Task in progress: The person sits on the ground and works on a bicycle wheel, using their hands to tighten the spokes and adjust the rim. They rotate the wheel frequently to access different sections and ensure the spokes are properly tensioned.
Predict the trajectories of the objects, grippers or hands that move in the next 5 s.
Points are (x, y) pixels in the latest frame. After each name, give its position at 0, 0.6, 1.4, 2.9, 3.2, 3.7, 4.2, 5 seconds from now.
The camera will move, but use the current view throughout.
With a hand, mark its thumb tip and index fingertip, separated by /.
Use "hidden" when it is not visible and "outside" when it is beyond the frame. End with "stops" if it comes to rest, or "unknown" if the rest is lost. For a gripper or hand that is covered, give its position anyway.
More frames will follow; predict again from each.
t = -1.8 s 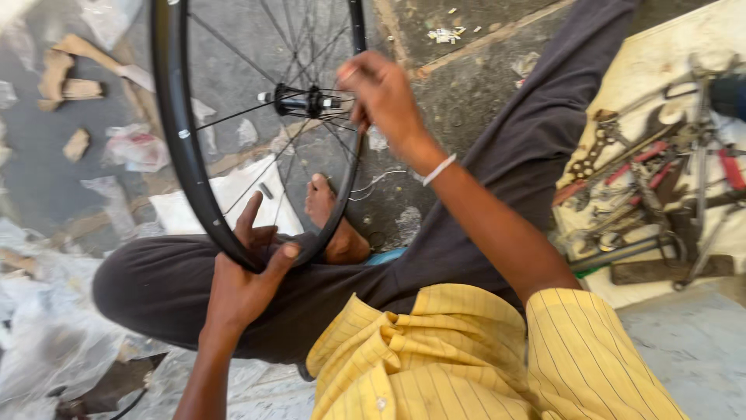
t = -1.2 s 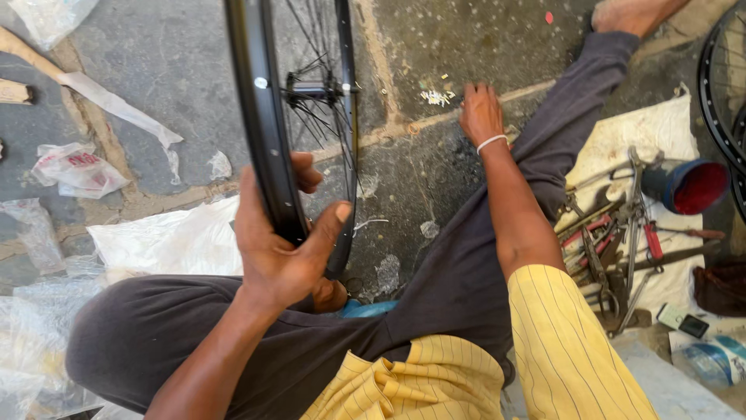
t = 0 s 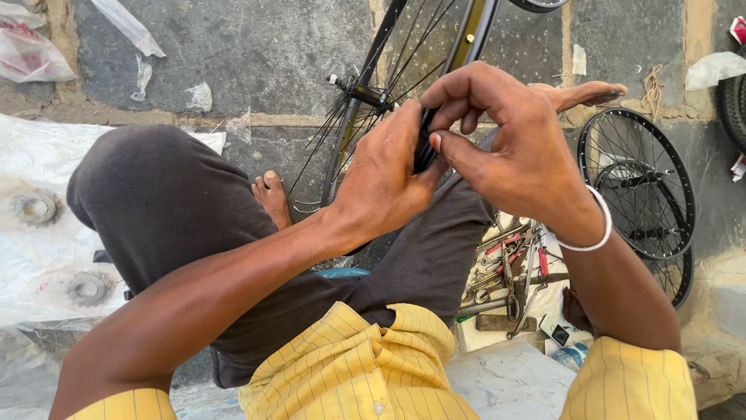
black spoked bicycle wheel: (390, 93) (379, 99) (389, 98) (424, 84) (384, 60) (374, 83) (364, 84) (384, 77)
left hand: (443, 154)/(423, 128) (345, 166)/(337, 131) (316, 172)/(292, 133) (388, 109)/(371, 86) (392, 131)/(369, 86) (398, 197)/(369, 138) (395, 185)/(370, 133) (418, 175)/(402, 110)
right hand: (438, 139)/(429, 98) (341, 186)/(319, 147) (326, 178)/(297, 166) (279, 49)/(272, 24) (325, 84)/(325, 65) (366, 154)/(366, 132) (360, 110)/(360, 107) (346, 123)/(362, 119)

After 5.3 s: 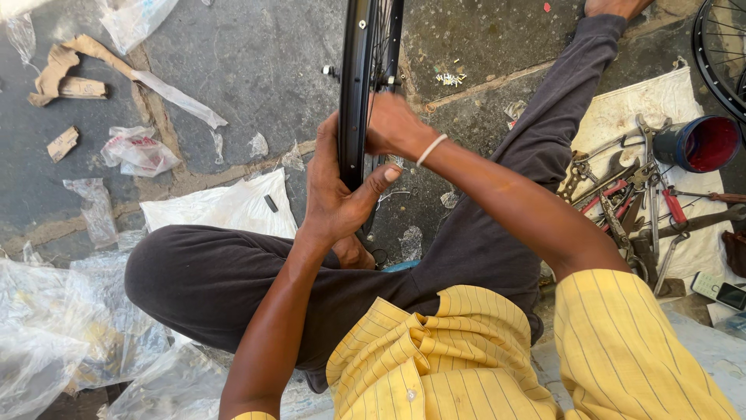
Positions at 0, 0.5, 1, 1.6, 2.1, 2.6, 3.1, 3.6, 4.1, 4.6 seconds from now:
black spoked bicycle wheel: (365, 77) (353, 78) (356, 83) (350, 80) (347, 77) (327, 64) (325, 66) (324, 94) (321, 107) (330, 118)
left hand: (397, 169)/(354, 103) (372, 150)/(325, 90) (371, 155)/(324, 99) (366, 139)/(321, 79) (373, 140)/(340, 105) (355, 166)/(324, 150) (387, 165)/(355, 145) (414, 157)/(384, 137) (386, 151)/(377, 137) (299, 198)/(291, 160)
right hand: (365, 138)/(371, 132) (364, 124)/(368, 116) (371, 117)/(376, 103) (344, 152)/(347, 147) (335, 110)/(331, 87) (467, 73)/(471, 59) (439, 44)/(441, 43) (378, 136)/(358, 96) (388, 135)/(383, 90) (320, 188)/(302, 185)

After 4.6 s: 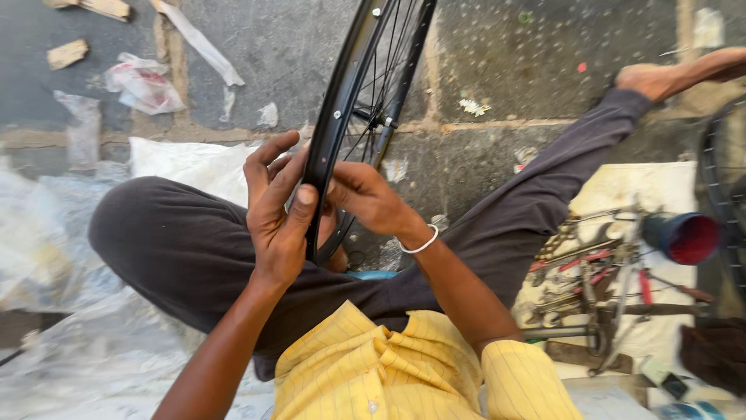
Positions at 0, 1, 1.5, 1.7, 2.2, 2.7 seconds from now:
black spoked bicycle wheel: (361, 114) (386, 111) (362, 105) (369, 75) (359, 53) (372, 71)
left hand: (311, 189)/(312, 147) (295, 202)/(293, 161) (345, 251)/(310, 198) (352, 202)/(320, 165) (396, 159)/(371, 122) (427, 136)/(393, 127)
right hand: (330, 181)/(311, 172) (316, 198)/(290, 184) (452, 112)/(455, 110) (495, 106)/(503, 99) (502, 107)/(507, 98) (521, 36)/(519, 32)

